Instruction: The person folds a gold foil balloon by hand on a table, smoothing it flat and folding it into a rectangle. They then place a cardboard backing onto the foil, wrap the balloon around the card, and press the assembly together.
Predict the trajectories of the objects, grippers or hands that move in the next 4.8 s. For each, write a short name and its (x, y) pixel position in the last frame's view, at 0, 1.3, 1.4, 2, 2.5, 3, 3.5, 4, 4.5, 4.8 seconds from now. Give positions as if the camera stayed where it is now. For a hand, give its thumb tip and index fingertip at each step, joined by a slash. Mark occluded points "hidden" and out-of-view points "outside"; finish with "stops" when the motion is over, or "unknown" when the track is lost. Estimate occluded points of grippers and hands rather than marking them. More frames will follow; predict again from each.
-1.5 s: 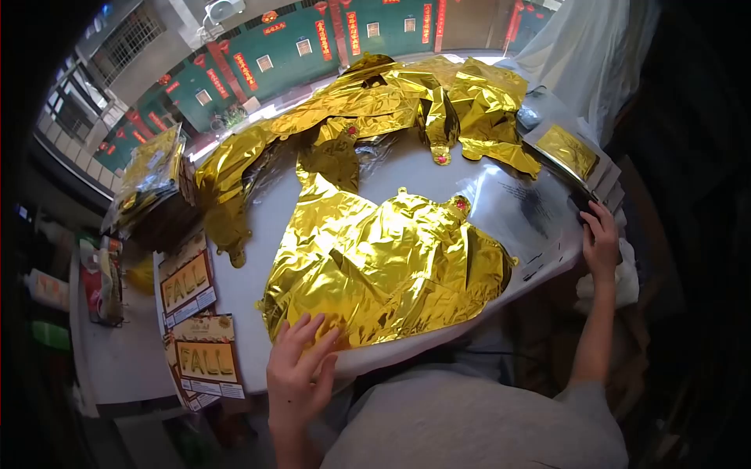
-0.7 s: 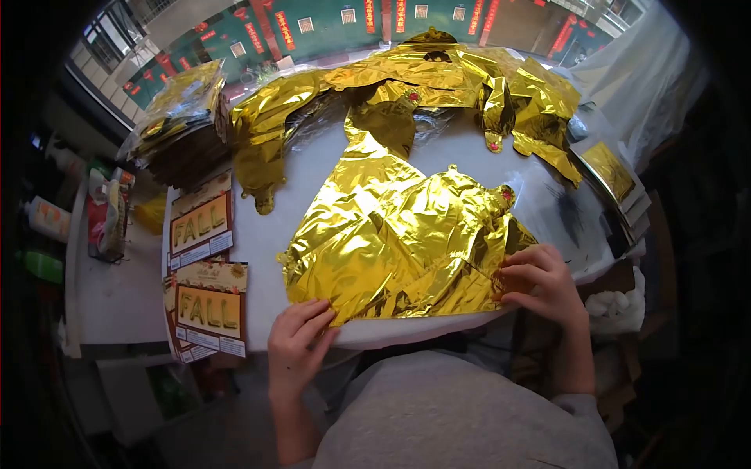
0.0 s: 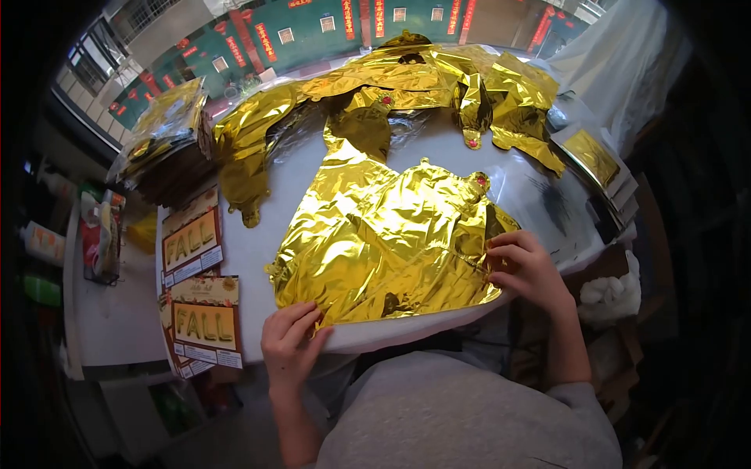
gold foil letter balloon: (246, 141) (246, 141) (246, 141) (245, 131) (248, 124) (247, 134) (372, 35) (611, 83) (605, 163) (563, 148)
gold foil letter balloon: hidden hidden hidden hidden hidden (228, 188) (255, 128) (263, 97) (264, 134) (263, 143)
left hand: (321, 327)/(316, 313) (247, 224)/(245, 210) (234, 188)/(223, 174) (227, 202)/(207, 195) (231, 196)/(210, 194) (227, 180)/(235, 174) (224, 195)/(226, 187) (197, 139)/(202, 119) (222, 105)/(226, 99) (266, 115)/(231, 106)
right hand: (493, 277)/(492, 254) (337, 224)/(331, 216) (281, 206)/(270, 201) (255, 199)/(260, 198) (251, 175)/(254, 168) (246, 189)/(255, 181) outside unknown

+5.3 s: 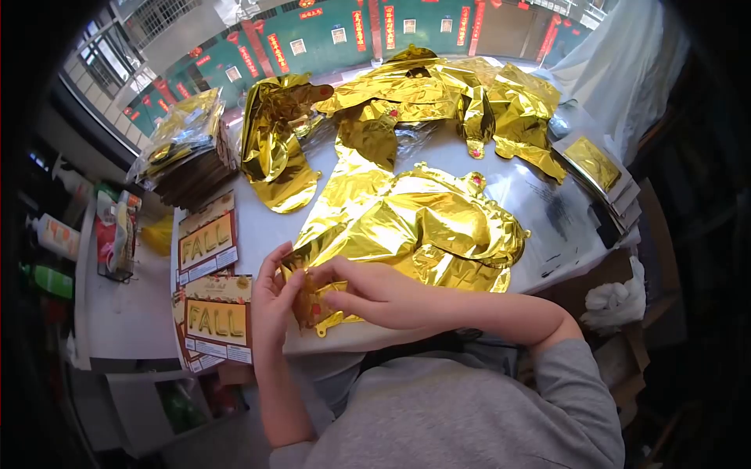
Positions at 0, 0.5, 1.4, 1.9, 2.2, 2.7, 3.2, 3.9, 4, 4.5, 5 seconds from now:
large gold foil letter balloon: (393, 223) (392, 228) (365, 231) (375, 230) (375, 225) (382, 224) (391, 230) (392, 237) (392, 237) (396, 233) (383, 240)
gold foil letter balloon: (393, 252) (378, 276) (369, 281) (367, 280) (369, 277) (366, 277) stops
left hand: (297, 269)/(289, 242) (295, 284)/(288, 256) (276, 303)/(270, 277) (269, 306)/(264, 282) (323, 313)/(313, 288) (331, 322)/(331, 304) (416, 331)/(423, 316) (343, 313)/(333, 291) (344, 312)/(334, 289) (343, 313)/(339, 295) (285, 320)/(293, 303)
right hand: (330, 294)/(327, 280) (446, 235)/(437, 210) (444, 211)/(432, 183) (440, 212)/(430, 184) (438, 212)/(426, 184) (440, 206)/(425, 180) (456, 181)/(448, 162) (446, 198)/(437, 180) (445, 198)/(439, 179) (450, 192)/(443, 171) (470, 323)/(458, 298)

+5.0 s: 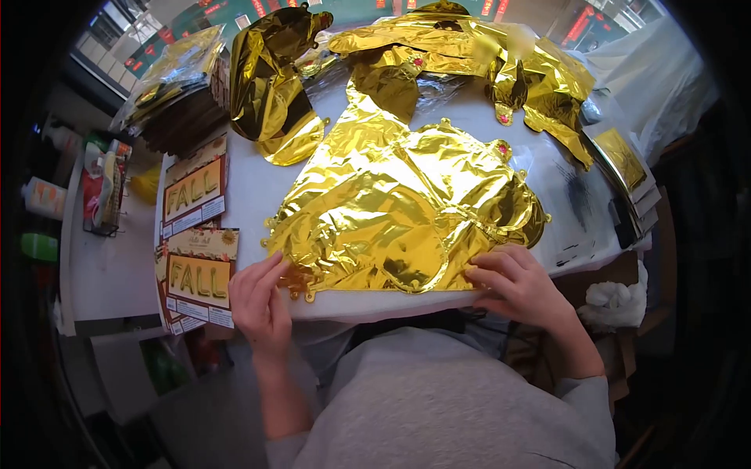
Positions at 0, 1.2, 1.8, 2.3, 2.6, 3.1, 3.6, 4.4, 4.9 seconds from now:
large gold foil letter balloon: (399, 202) (408, 205) (418, 217) (420, 214) (422, 211) (401, 213) (399, 209) (403, 202) (403, 198)
gold foil letter balloon: (366, 246) (369, 251) (371, 263) (372, 258) (372, 258) hidden hidden hidden hidden
left hand: (272, 284)/(282, 265) (356, 259)/(362, 220) (356, 276)/(368, 236) (357, 268)/(369, 229) (358, 268)/(368, 230) (358, 266)/(368, 230) (357, 268)/(370, 229) (411, 238)/(421, 202) (416, 239)/(424, 204)
right hand: (479, 305)/(470, 277) (495, 293)/(489, 283) (538, 288)/(521, 256) (531, 281)/(528, 256) (538, 265)/(536, 251) (457, 170)/(453, 163) (447, 171)/(439, 140) (458, 154)/(452, 134) (463, 176)/(455, 160)

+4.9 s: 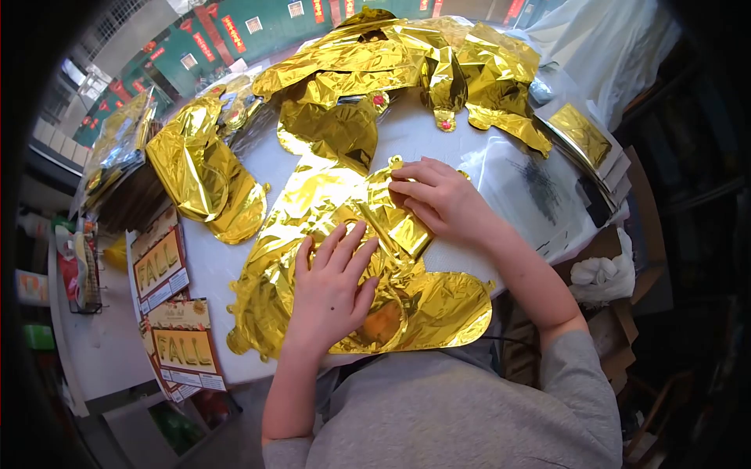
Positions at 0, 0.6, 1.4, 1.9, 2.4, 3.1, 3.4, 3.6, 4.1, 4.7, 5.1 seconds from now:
large gold foil letter balloon: (350, 240) (349, 248) (349, 257) (352, 250) (349, 250) (348, 251) (352, 249) (348, 252) (338, 257) (335, 251) (338, 242)
left hand: (371, 278)/(373, 241) (374, 319)/(374, 280) (339, 334)/(335, 321) (316, 308)/(301, 286) (387, 283)/(403, 233) (388, 280)/(403, 236) (386, 277)/(404, 237) (385, 277)/(404, 236) (378, 271)/(400, 231) (296, 230)/(319, 173) (386, 315)/(365, 260)
right hand: (408, 202)/(397, 187) (412, 200)/(398, 182) (406, 202)/(396, 183) (407, 202)/(396, 183) (407, 201)/(396, 183) (407, 197)/(397, 180) (408, 217)/(408, 194) (444, 343)/(431, 309) (443, 279)/(429, 272) (374, 207)/(359, 193) (372, 205)/(353, 186)

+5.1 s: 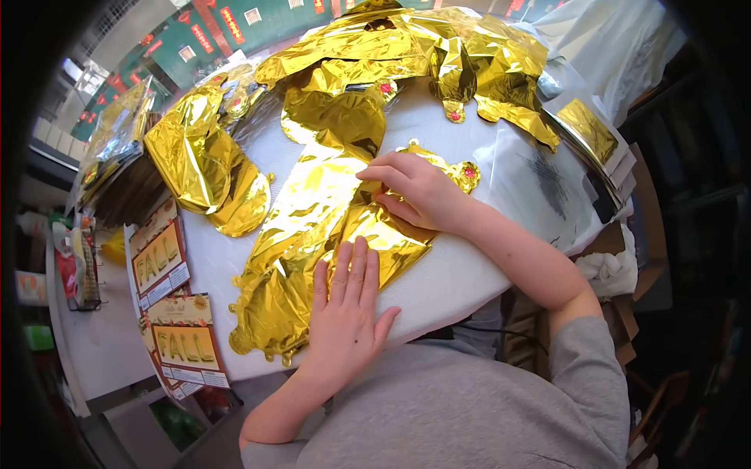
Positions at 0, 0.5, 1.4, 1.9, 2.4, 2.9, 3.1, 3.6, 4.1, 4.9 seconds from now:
large gold foil letter balloon: (346, 234) (350, 234) (358, 266) (346, 268) (349, 274) (346, 283) (343, 286) (338, 288) stops
right hand: (381, 196)/(362, 177) (419, 268)/(409, 247) (432, 325)/(430, 313) (393, 306)/(371, 273) (356, 195)/(336, 176) (366, 216)/(343, 205) (385, 278)/(359, 263) (390, 295)/(371, 275) (394, 328)/(366, 282) (397, 324)/(369, 277)

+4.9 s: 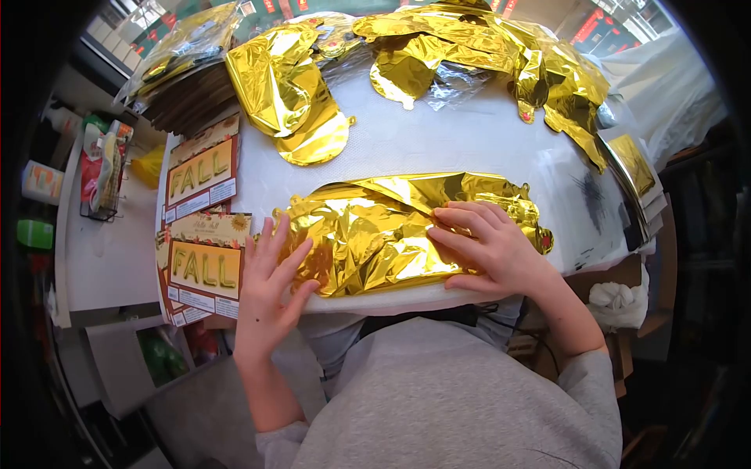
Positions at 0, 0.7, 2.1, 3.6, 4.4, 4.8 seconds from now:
large gold foil letter balloon: (399, 232) (411, 230) (428, 227) (412, 224) (411, 224) (416, 219)
left hand: (310, 284)/(308, 239) (317, 273)/(322, 233) (411, 248)/(398, 187) (317, 264)/(321, 237) (331, 292)/(330, 273) (328, 274)/(329, 254)
right hand: (448, 283)/(434, 231) (451, 280)/(439, 227) (459, 265)/(461, 229) (454, 269)/(448, 241) (454, 267)/(447, 237) (459, 261)/(453, 229)

